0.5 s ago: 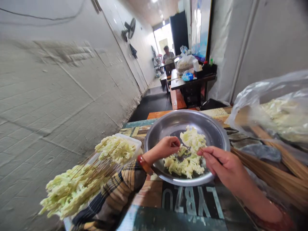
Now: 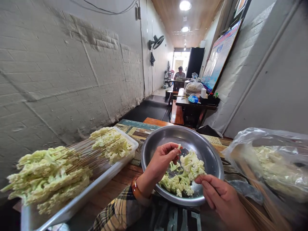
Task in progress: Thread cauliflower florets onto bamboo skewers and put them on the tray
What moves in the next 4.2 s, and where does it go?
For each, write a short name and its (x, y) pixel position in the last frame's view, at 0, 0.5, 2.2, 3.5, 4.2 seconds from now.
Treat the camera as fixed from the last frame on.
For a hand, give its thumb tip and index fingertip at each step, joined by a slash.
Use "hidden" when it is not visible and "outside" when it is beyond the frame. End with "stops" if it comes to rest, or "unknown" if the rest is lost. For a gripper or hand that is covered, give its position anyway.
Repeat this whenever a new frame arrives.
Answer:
small cauliflower floret: (179, 148) (176, 153) (178, 154) (178, 159) (181, 162)
left hand: (182, 149)/(181, 150) (180, 155)/(179, 154) (178, 157)/(178, 157) (179, 160)/(181, 162) (181, 158)/(183, 157)
right hand: (201, 179)/(194, 184) (196, 186)/(191, 189) unknown

